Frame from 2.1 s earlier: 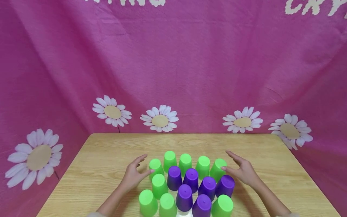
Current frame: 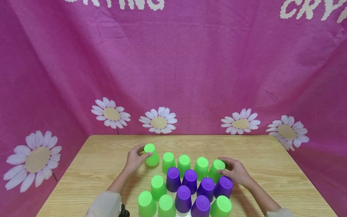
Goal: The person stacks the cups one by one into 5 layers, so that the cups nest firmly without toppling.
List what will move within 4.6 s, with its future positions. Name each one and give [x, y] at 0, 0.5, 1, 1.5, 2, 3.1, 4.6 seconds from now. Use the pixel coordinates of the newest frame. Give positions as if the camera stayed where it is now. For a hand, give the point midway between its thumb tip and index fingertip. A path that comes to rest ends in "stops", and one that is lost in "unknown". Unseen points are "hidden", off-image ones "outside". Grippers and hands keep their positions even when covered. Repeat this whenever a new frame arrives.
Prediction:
green plastic cup: [217, 169] [217, 169] [217, 169] [217, 169] [217, 169] [219, 151] [187, 147]
left hand: [153, 146] [153, 143] [157, 144] [159, 143] [156, 143] [146, 158] [153, 184]
right hand: [218, 162] [219, 162] [218, 162] [218, 162] [218, 162] [221, 144] [188, 140]

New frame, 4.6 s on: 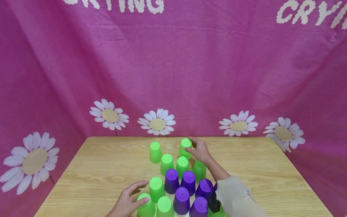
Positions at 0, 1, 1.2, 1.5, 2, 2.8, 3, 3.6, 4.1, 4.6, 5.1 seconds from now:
green plastic cup: [185, 148] [176, 152] [176, 152] [176, 152] [176, 151] [171, 150] stops
green plastic cup: [145, 205] [145, 205] [145, 205] [145, 205] [146, 205] [144, 204] [141, 201] [135, 185] [137, 176] [138, 164] [150, 154]
left hand: [153, 186] [152, 192] [152, 193] [152, 193] [151, 195] [149, 197] [146, 192] [140, 177] [141, 168] [142, 156] [154, 148]
right hand: [187, 141] [178, 146] [178, 146] [179, 147] [180, 146] [176, 145] [179, 144] [189, 144] [192, 147] [196, 152] [199, 157]

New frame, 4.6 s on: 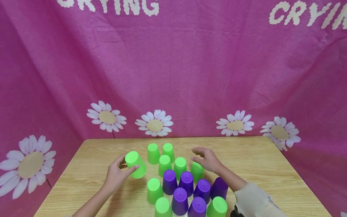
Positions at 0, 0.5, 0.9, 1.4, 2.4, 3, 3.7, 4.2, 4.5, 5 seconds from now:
green plastic cup: [136, 165] [147, 155] [158, 150] [165, 146] [179, 142] [182, 148] [183, 151] stops
left hand: [140, 157] [151, 148] [161, 144] [168, 141] [181, 136] [185, 143] [184, 146] [182, 145] [182, 141] [179, 143]
right hand: [193, 152] [197, 157] [198, 161] stops

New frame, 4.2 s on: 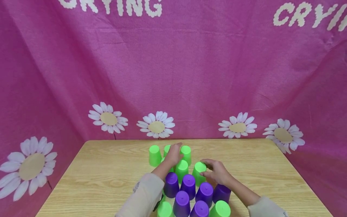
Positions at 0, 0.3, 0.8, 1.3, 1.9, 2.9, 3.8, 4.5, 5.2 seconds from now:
green plastic cup: [199, 172] [199, 172] [199, 170] [197, 164] [199, 159] [199, 157] stops
left hand: [184, 147] [184, 143] [181, 145] [175, 151] [167, 159] [160, 178] [161, 182] stops
right hand: [200, 165] [200, 166] [200, 163] [200, 156] [200, 151] [201, 150] [202, 146] [198, 145] [195, 151]

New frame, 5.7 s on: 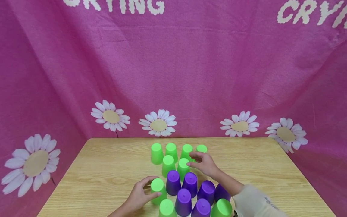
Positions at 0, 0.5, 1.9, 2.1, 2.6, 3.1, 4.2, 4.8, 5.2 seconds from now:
green plastic cup: [183, 167] [183, 167] [193, 166] [197, 167] [205, 167] [212, 165] [214, 159] [214, 156] [214, 155]
green plastic cup: [158, 190] [158, 190] [158, 186] [158, 184] [155, 176] [153, 166] [154, 155] [157, 151] [159, 150]
left hand: [163, 182] [163, 182] [163, 177] [162, 175] [160, 168] [156, 157] [157, 146] [160, 142] [161, 141]
right hand: [190, 156] [187, 160] [195, 160] [198, 160] [207, 159] [213, 158] [216, 151] [216, 149] [217, 147]

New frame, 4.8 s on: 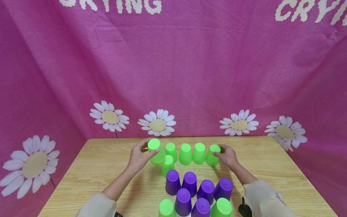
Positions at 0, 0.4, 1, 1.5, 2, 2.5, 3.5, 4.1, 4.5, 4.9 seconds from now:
green plastic cup: [156, 151] [158, 149] [159, 143] [158, 141] stops
green plastic cup: [168, 165] [168, 165] [168, 165] [168, 165] [168, 165] [168, 165] [167, 165] [167, 165] [173, 163] [179, 163]
left hand: [159, 142] [160, 141] [161, 135] [161, 132] [163, 132] [164, 132] [163, 133] [160, 136] [157, 141] [155, 145]
right hand: [215, 148] [216, 146] [213, 143] [199, 150] [188, 154] [177, 155] [171, 156] [170, 159] [174, 157] [180, 155]

